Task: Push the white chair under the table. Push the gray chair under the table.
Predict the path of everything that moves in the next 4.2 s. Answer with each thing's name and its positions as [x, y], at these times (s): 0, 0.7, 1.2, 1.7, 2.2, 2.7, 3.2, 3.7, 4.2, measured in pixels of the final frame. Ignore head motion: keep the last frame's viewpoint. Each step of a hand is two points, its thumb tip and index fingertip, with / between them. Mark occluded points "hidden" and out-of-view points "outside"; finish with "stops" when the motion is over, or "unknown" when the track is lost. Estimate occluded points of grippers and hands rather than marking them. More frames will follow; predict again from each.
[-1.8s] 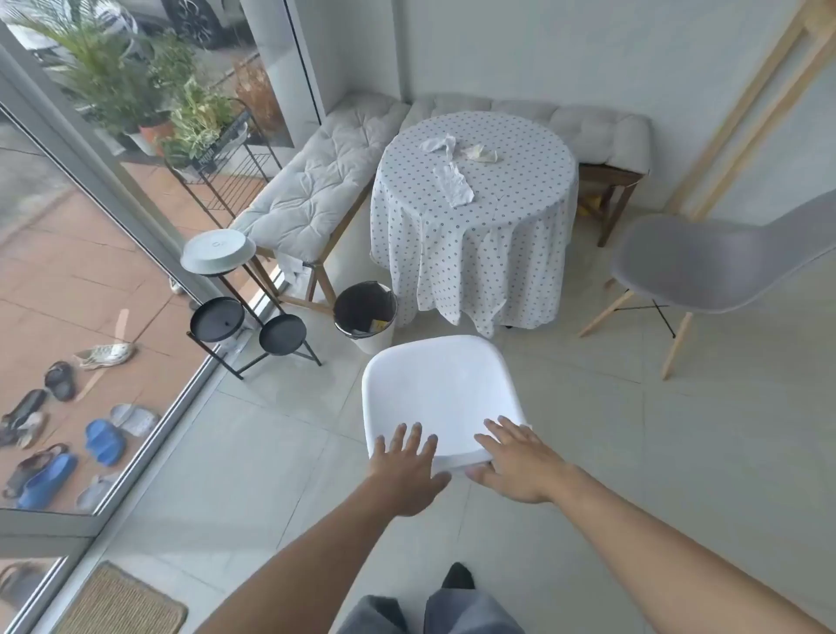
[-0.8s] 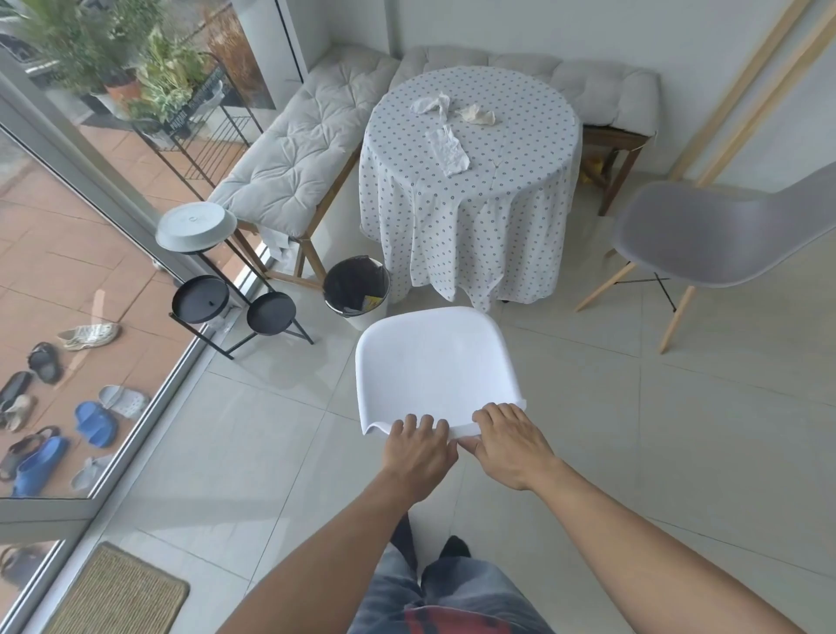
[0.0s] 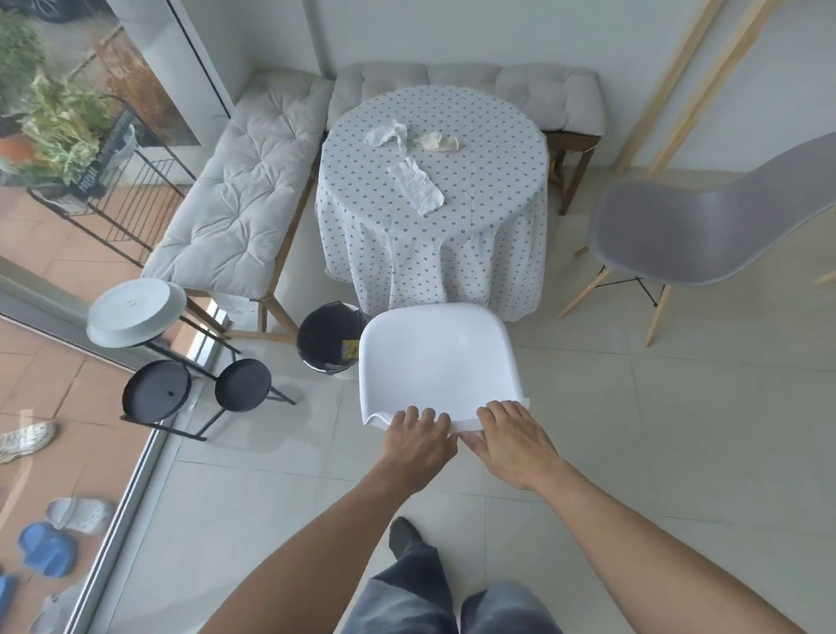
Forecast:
white chair: [439, 365] [435, 294] [436, 268] [432, 259] [516, 241] stops
left hand: [449, 433]/[431, 431] [438, 341]/[422, 343] [437, 293]/[425, 288] [434, 269]/[425, 265] [467, 239]/[465, 223] [662, 207]/[651, 185] [779, 170]/[768, 145] [793, 110]/[777, 93] [785, 114]/[755, 102]
right hand: [464, 431]/[488, 427] [450, 337]/[473, 342] [448, 287]/[468, 294] [444, 267]/[463, 270] [502, 249]/[519, 244] [714, 222]/[729, 212] [835, 163]/outside outside [821, 100]/[802, 93]

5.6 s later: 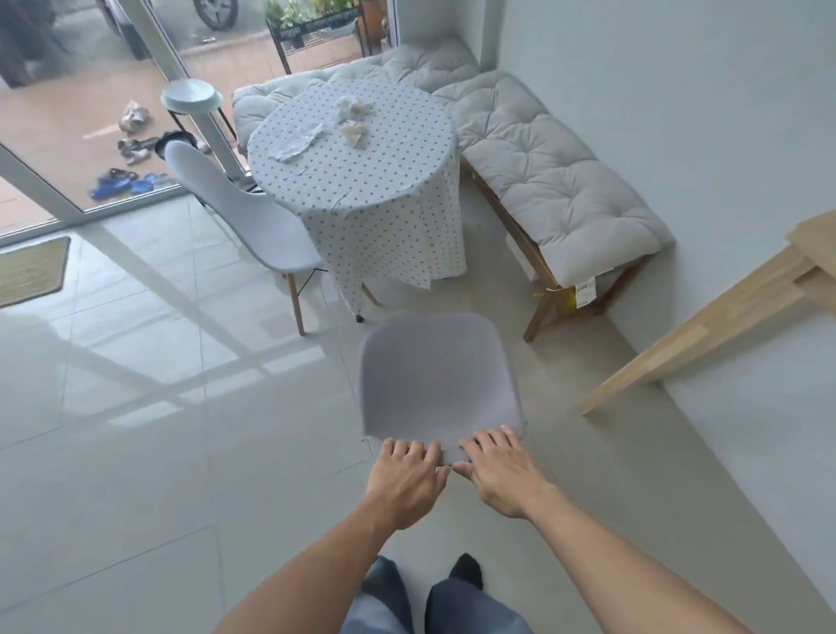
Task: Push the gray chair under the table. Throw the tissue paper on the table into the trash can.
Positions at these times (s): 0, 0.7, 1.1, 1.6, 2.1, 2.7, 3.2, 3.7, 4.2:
gray chair: [438, 386] [430, 339] [432, 309] [426, 280] [427, 278] [436, 305] [436, 305] [436, 305] hidden
left hand: [446, 466]/[428, 450] [445, 373]/[427, 369] [454, 317]/[435, 320] [461, 262]/[443, 271] [456, 243]/[441, 255] [383, 197]/[366, 189] [293, 161]/[283, 152] [277, 132]/[270, 123] [282, 134]/[290, 118]
right hand: [457, 462]/[466, 444] [454, 366]/[464, 365] [462, 312]/[471, 312] [468, 259]/[473, 260] [472, 245]/[472, 244] [415, 197]/[417, 187] [332, 160]/[342, 151] [320, 127]/[331, 121] [338, 133]/[339, 121]

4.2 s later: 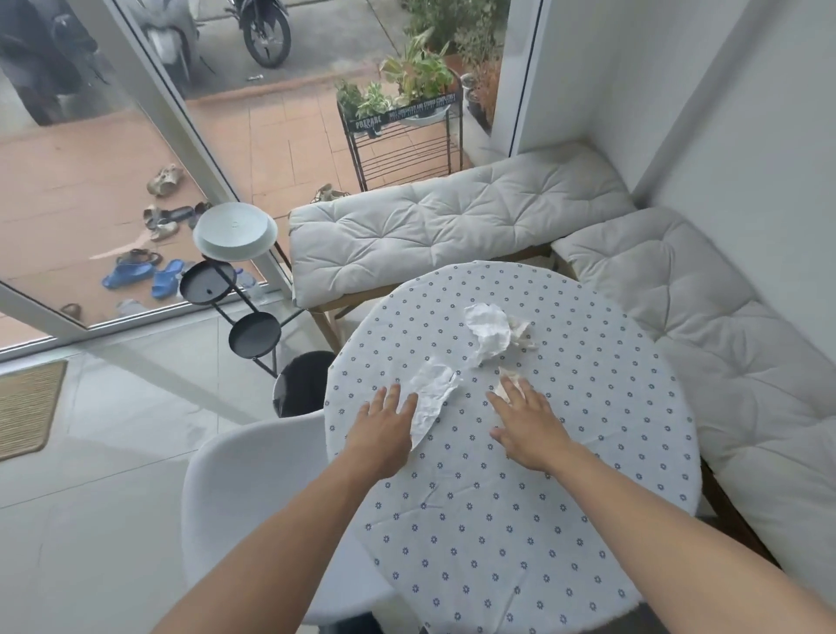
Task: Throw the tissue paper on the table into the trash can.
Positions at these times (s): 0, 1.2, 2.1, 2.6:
long flat white tissue: [430, 396] [416, 425] [325, 342] [259, 339]
crumpled white tissue: [490, 331] [479, 325] [380, 321] [297, 332]
crumpled beige tissue: [507, 382] hidden [386, 345] [299, 351]
left hand: [396, 430]/[410, 388] [401, 466]/[427, 400] [307, 355]/[312, 356] [242, 351]/[238, 356]
right hand: [495, 426]/[491, 389] [482, 338]/[480, 325] [382, 344]/[374, 327] [300, 348]/[288, 336]

